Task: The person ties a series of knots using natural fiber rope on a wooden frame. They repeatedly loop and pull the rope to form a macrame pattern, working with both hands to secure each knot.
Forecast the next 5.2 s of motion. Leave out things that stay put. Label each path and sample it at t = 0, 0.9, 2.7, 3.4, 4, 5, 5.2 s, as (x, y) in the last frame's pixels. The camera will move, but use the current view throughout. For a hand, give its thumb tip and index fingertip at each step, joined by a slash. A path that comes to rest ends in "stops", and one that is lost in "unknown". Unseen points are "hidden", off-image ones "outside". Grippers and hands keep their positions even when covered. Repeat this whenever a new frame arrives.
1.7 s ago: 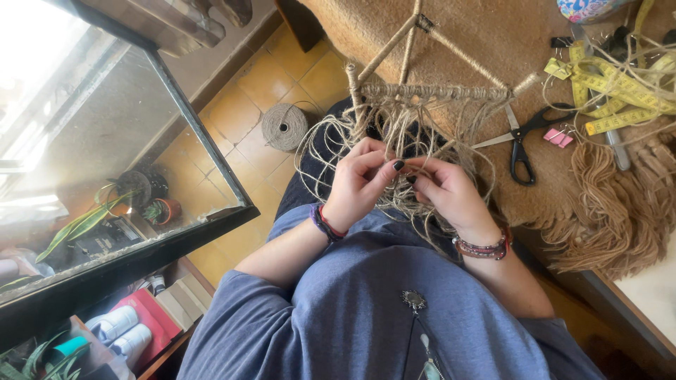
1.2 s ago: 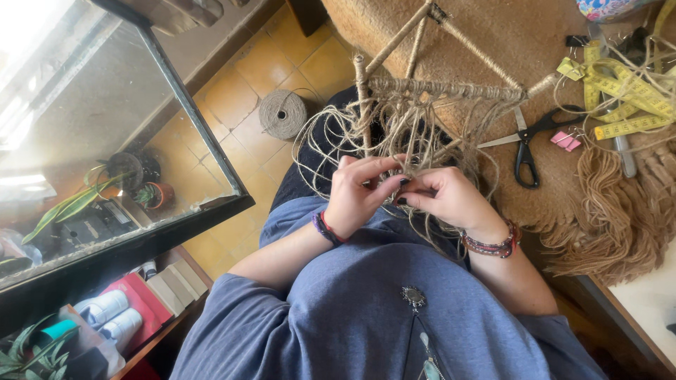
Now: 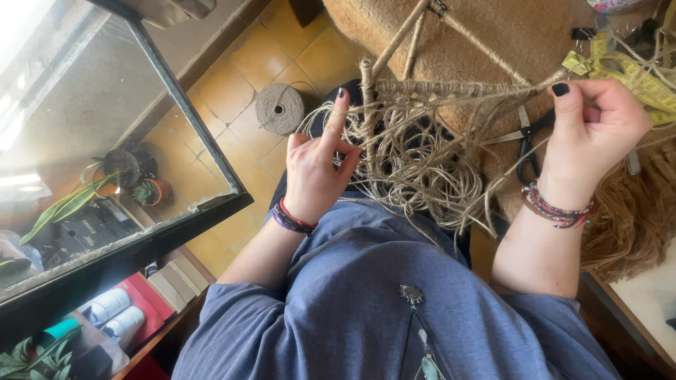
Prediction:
jute rope strands: (412, 150) (410, 150) (402, 148) (405, 148) (410, 151) (387, 152) (391, 145)
left hand: (351, 147)/(341, 101) (398, 154)/(385, 139) unknown
right hand: (563, 77)/(560, 87) (403, 153)/(391, 162) (379, 185)/(378, 169) (362, 229)/(372, 217) (460, 148)/(454, 140) (414, 178)/(408, 183) (421, 196)/(420, 204)

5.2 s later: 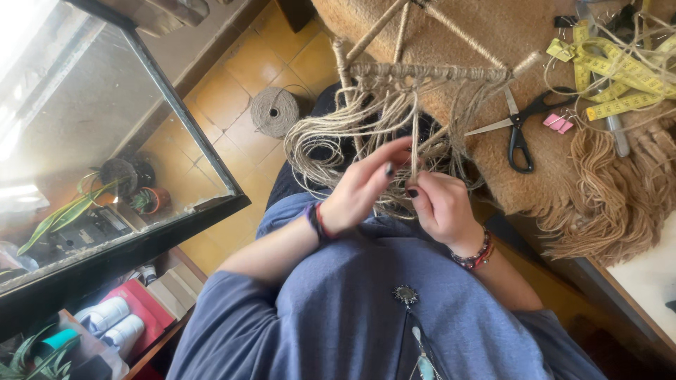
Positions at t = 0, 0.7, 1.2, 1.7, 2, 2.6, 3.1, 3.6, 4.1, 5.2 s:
jute rope strands: (382, 137) (389, 127) (394, 126) (390, 129) (391, 130) (394, 127) (401, 138) (398, 139) (396, 140) (395, 131)
left hand: (388, 167)/(411, 141) (429, 128)/(426, 120) (423, 146)/(421, 145) (417, 149)/(420, 143) (424, 150)/(427, 153) (432, 124)/(433, 112) (414, 94)/(418, 117) (418, 101)/(420, 112) (431, 125)/(427, 114) (419, 163)/(412, 144)
right hand: (413, 187)/(413, 196) (430, 114)/(430, 129) (443, 134)/(439, 134) (427, 132)/(426, 134) (427, 135)/(426, 133) (437, 138)/(434, 142) (451, 137)/(443, 147) (422, 139)/(421, 143) (439, 134)/(436, 141) (422, 153)/(423, 157)

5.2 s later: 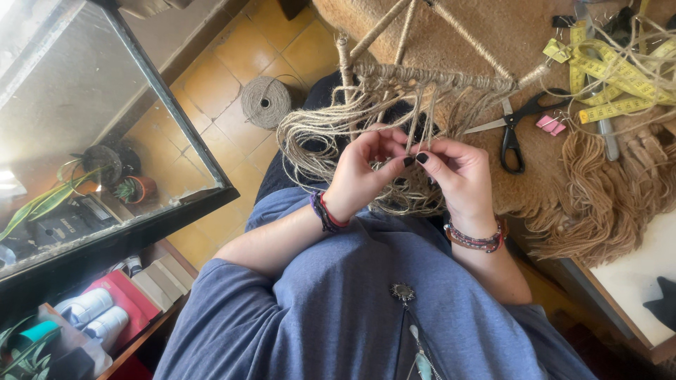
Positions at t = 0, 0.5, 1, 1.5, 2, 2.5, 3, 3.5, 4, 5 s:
jute rope strands: (389, 127) (389, 129) (390, 130) (394, 131) (390, 131) (388, 133) (391, 135) (392, 138) (391, 135) (394, 148)
left hand: (413, 161)/(405, 141) (406, 159)/(408, 150) (406, 173)/(400, 156) (389, 169)/(401, 156) (400, 154)/(421, 151) (405, 154)/(421, 151) (407, 163)/(415, 171) (400, 155)/(395, 148) (385, 161)/(381, 177) (381, 149)/(398, 136)
right hand: (416, 151)/(416, 155) (410, 157)/(414, 164) (407, 158)/(409, 163) (422, 160)/(425, 164) (414, 173)/(421, 173) (423, 184)/(410, 187) (412, 154)/(409, 147) (413, 159)/(408, 153) (424, 152)/(419, 147) (426, 149)/(420, 141)

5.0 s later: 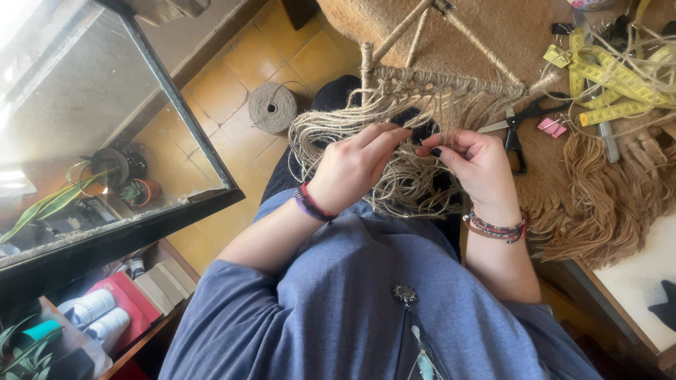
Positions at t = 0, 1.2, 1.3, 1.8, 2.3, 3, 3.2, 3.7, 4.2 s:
jute rope strands: (399, 146) (394, 131) (392, 132) (401, 142) (395, 143) (385, 136) stops
left hand: (388, 145)/(404, 132) (409, 165)/(405, 153) (416, 164)/(418, 141) (395, 148)/(387, 125) (378, 136)/(362, 112) (402, 169)/(404, 169) (417, 176)/(426, 166) (393, 159)/(400, 156) (413, 172)/(415, 162)
right hand: (430, 147)/(425, 140) (404, 194)/(406, 185) (407, 186)/(407, 180) (562, 106)/(532, 119) (571, 103)/(553, 109) (490, 158)/(480, 170) (431, 181)/(418, 181) (418, 149)/(431, 149) (421, 149)/(429, 143)

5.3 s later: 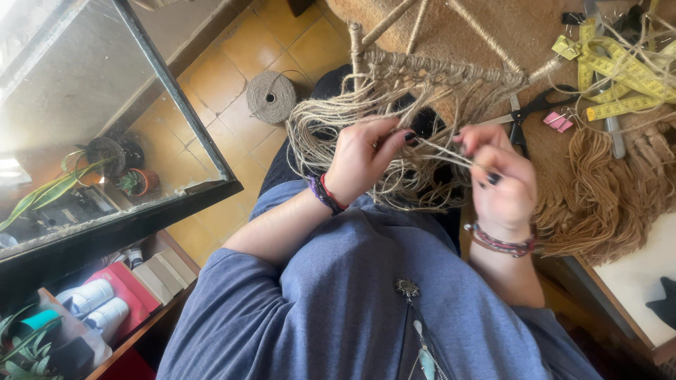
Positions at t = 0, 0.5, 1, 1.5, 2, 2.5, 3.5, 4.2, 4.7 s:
left hand: (409, 134)/(401, 141) (405, 132)/(398, 146) (402, 131)/(401, 144) (396, 129)/(395, 132) (406, 132)/(401, 143) (410, 132)/(405, 144) (406, 135)/(404, 142) (392, 143)/(391, 164) (408, 156)/(410, 138)
right hand: (486, 173)/(479, 182) (469, 180)/(459, 169) (428, 167)/(432, 160) (439, 183)/(440, 177) (429, 184)/(440, 184) (425, 200)/(440, 197) (409, 190)/(409, 168) (404, 177)/(404, 174) (395, 190)/(394, 183)

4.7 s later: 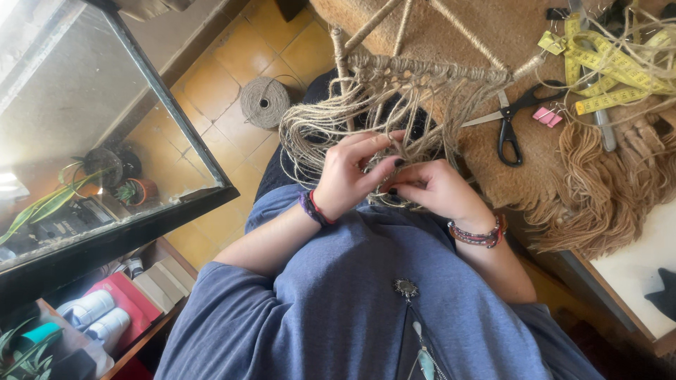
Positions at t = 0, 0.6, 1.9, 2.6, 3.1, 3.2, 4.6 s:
jute rope strands: (387, 129) (393, 138) (395, 144) (395, 143) (382, 146) (379, 146) (380, 129)
left hand: (398, 156)/(400, 139) (394, 148)/(383, 114) (386, 140)/(359, 101) (391, 125)/(381, 105) (433, 58)/(410, 64) (433, 57)/(409, 62) (409, 131)/(406, 103)
right hand: (389, 191)/(388, 184) (474, 118)/(466, 120) (436, 129)/(429, 140) (411, 131)/(409, 129) (409, 132)/(404, 132) (408, 132)/(403, 131) (421, 142)/(418, 140)

